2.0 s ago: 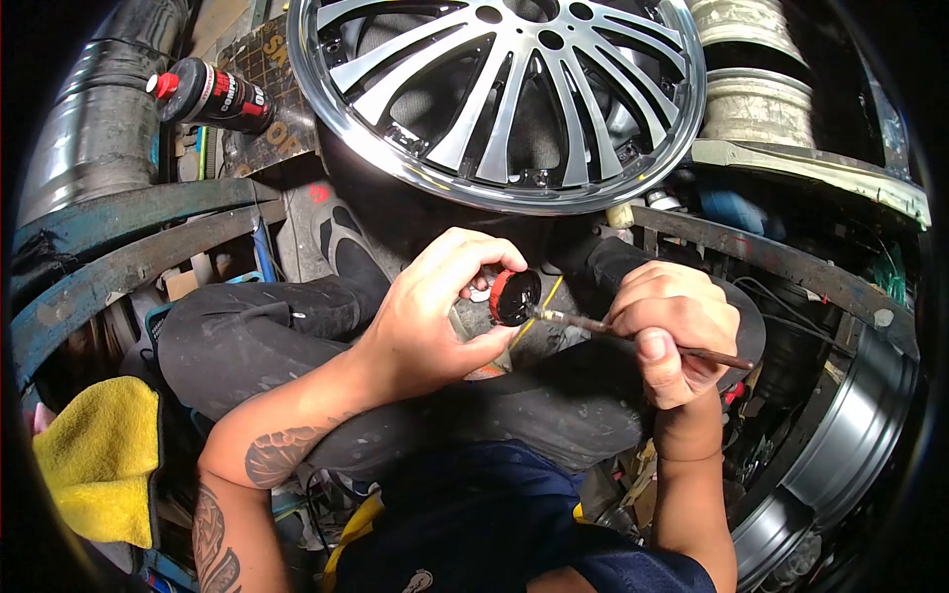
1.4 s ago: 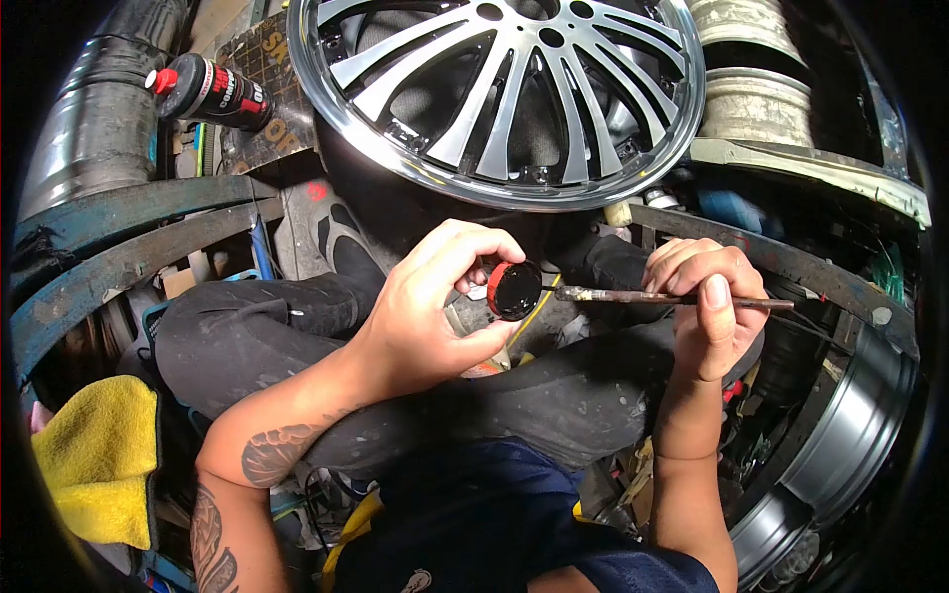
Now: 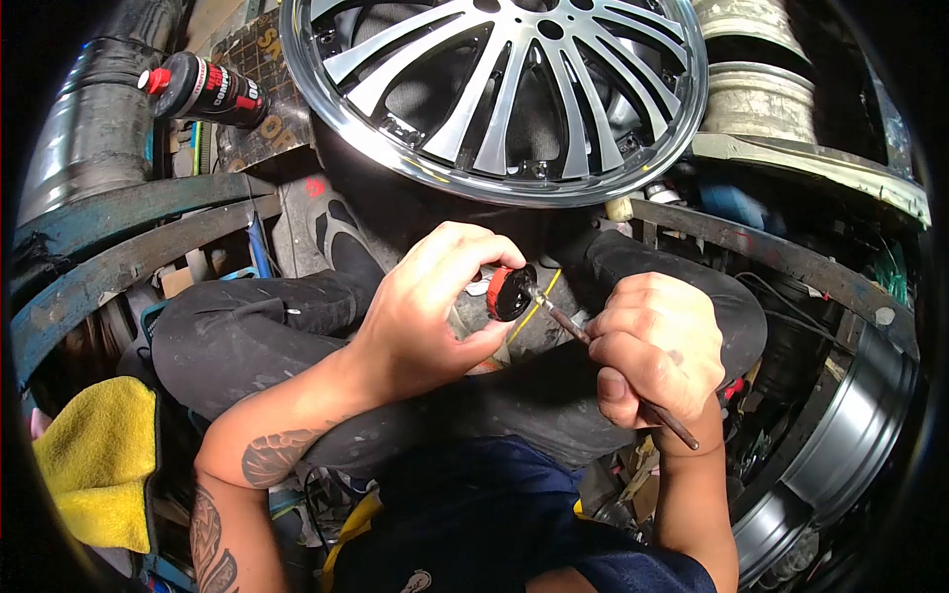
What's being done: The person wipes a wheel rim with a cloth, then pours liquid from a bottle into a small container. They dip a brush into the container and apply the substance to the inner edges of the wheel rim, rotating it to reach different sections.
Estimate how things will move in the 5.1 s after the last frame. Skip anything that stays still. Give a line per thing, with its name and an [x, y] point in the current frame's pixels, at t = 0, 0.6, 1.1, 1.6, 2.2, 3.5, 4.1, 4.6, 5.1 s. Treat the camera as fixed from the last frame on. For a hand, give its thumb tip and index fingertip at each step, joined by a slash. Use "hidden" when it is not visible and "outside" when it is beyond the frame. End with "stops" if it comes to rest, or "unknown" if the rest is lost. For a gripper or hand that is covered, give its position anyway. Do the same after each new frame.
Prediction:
thin wooden-handled paintbrush: [599, 351] [605, 359] [598, 356] [592, 363] [590, 367] [632, 341] [659, 316] [659, 320] [659, 329]
right hand: [585, 359]/[600, 351] [614, 368]/[615, 359] [606, 360]/[607, 355] [600, 378]/[609, 368] [600, 385]/[609, 370] [641, 338]/[637, 332] [695, 306]/[672, 303] [698, 308]/[670, 308] [706, 332]/[669, 320]

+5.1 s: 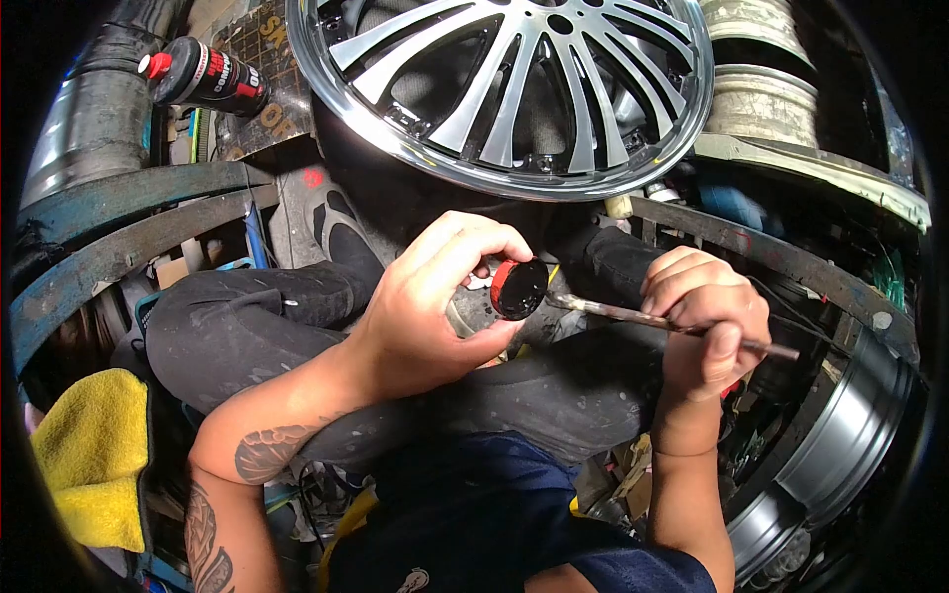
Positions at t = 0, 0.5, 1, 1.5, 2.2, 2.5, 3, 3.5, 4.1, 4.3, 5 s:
thin wooden-handled paintbrush: [670, 325] [648, 330] [661, 318] [676, 294] [681, 295] [682, 294] [649, 292] [653, 291] [649, 289] stops
right hand: [718, 328]/[679, 315] [657, 350]/[647, 324] [688, 330]/[663, 309] [725, 282]/[691, 283] [736, 278]/[702, 280] [734, 277]/[697, 279] [738, 275]/[684, 279] [728, 271]/[678, 276] [717, 271]/[668, 273] stops

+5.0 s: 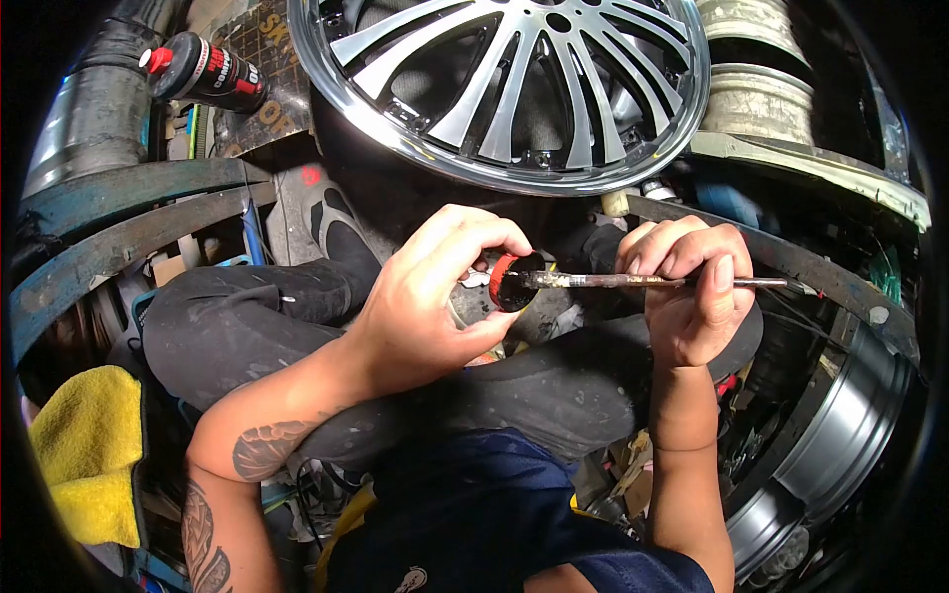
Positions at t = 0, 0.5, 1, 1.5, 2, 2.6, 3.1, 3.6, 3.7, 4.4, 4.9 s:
thin wooden-handled paintbrush: [647, 280] [669, 234] [624, 153] [624, 159] [613, 167] [610, 163] stops
small red cap of black paint: [516, 280] [513, 278] [525, 303] [531, 307] stops
left hand: [503, 306]/[516, 249] [502, 305]/[512, 248] [509, 336]/[523, 271] [525, 340]/[533, 275] stops
right hand: [720, 260]/[677, 268] [782, 223]/[719, 214] [638, 145]/[622, 140] [608, 141]/[593, 145] [591, 147]/[584, 149] [586, 145]/[581, 145] [582, 144]/[578, 144] [582, 143]/[577, 142] [584, 142]/[578, 141] stops

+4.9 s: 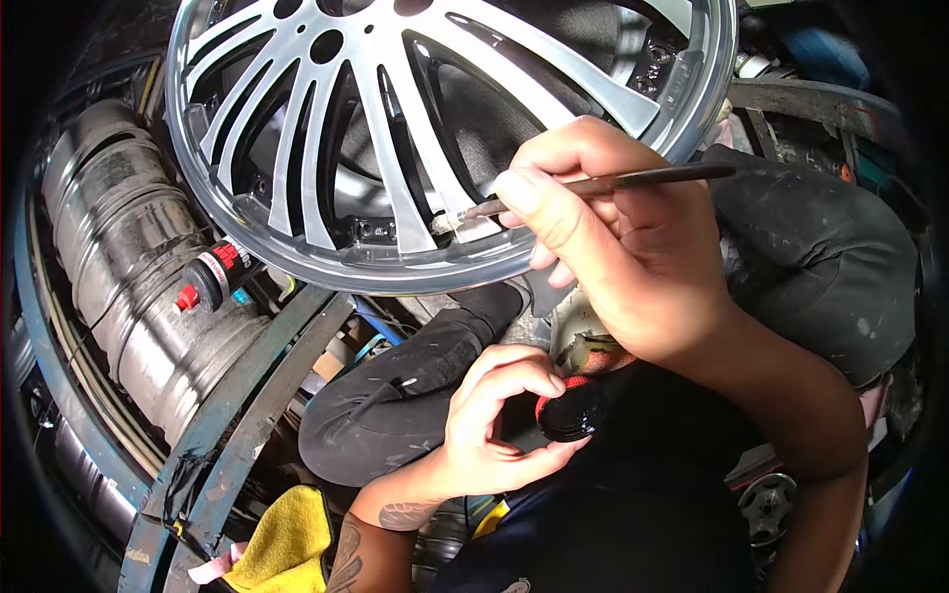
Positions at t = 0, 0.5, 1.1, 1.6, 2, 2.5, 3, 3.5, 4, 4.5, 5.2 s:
thin wooden-handled paintbrush: [578, 187] [679, 97] [844, 53] outside [394, 17] [176, 213] [160, 4] hidden hidden outside hidden
small red cap of black paint: [569, 408] [567, 417] [596, 411] [568, 389] [517, 378] [264, 358] [320, 245] [327, 234] hidden hidden hidden
silver and black spoked wheel rim: [402, 61] [402, 61] [402, 61] [402, 61] [402, 61] [402, 61] [402, 61] [402, 61] [402, 61] [330, 15] [338, 33]
left hand: [577, 440]/[557, 385] [581, 450]/[560, 397] [614, 437]/[608, 383] [576, 442]/[561, 390] [510, 448]/[468, 397] [290, 378]/[232, 355] [330, 234]/[309, 247] [343, 226]/[312, 242] [252, 253]/[273, 235] [123, 202]/[174, 165] [181, 281]/[246, 241]
right hand: [513, 201]/[512, 189] [714, 31]/[655, 71] unknown

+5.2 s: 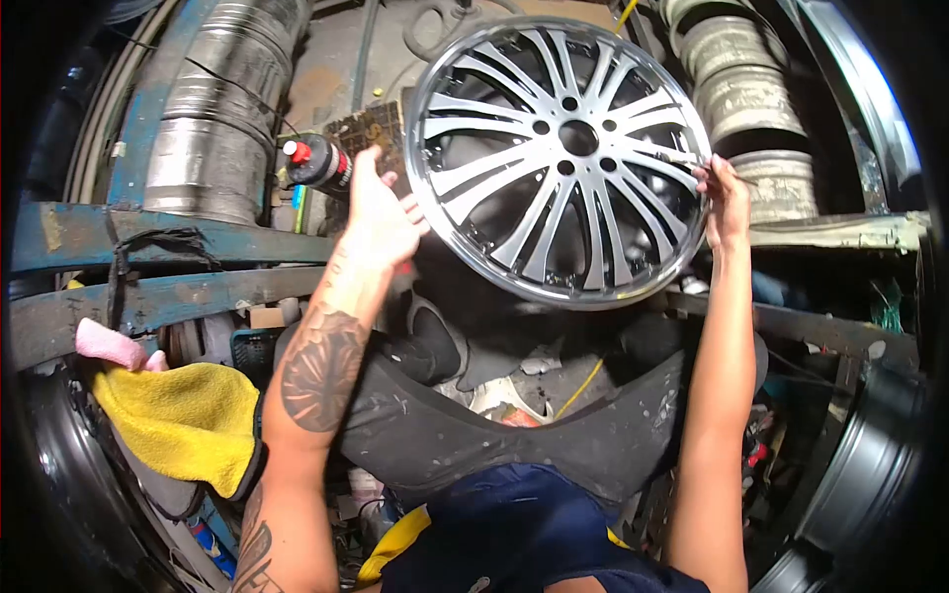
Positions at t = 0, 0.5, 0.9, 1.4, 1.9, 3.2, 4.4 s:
thin wooden-handled paintbrush: [697, 166] [682, 211] [710, 172] [678, 301] [664, 305] [653, 302] [653, 302]
silver and black spoked wheel rim: [571, 151] [565, 153] [569, 146] [566, 198] stops
left hand: [377, 142]/[392, 171] [379, 76]/[412, 97] [408, 125]/[407, 151] [516, 242]/[514, 232] [557, 445]/[549, 423] [551, 394]/[549, 387] unknown
right hand: [718, 161]/[707, 162] [694, 202]/[687, 205] [724, 165]/[713, 167] [685, 301]/[683, 292] [661, 295]/[652, 288] [647, 293]/[641, 287] [648, 293]/[641, 285]

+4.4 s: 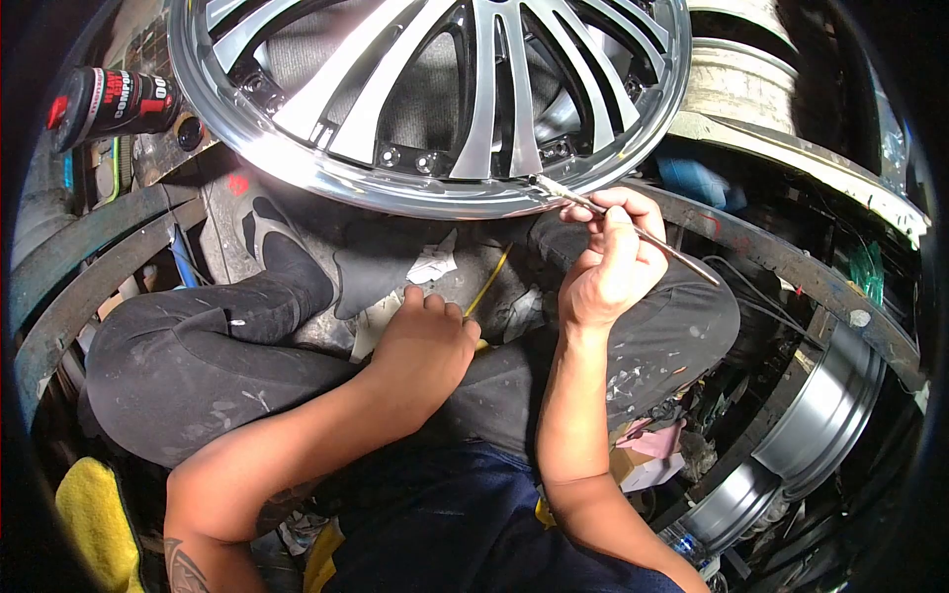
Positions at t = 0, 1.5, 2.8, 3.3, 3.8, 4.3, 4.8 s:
thin wooden-handled paintbrush: [623, 224] [624, 224] [654, 231] [779, 189] [716, 108] [703, 69] [709, 136]
silver and black spoked wheel rim: [457, 34] [457, 34] [457, 34] [457, 34] outside outside outside
right hand: [614, 208]/[602, 194] [612, 207]/[601, 196] [658, 223]/[650, 203] [797, 193]/[781, 174] [733, 104]/[715, 97] [717, 58]/[695, 52] [726, 125]/[709, 124]

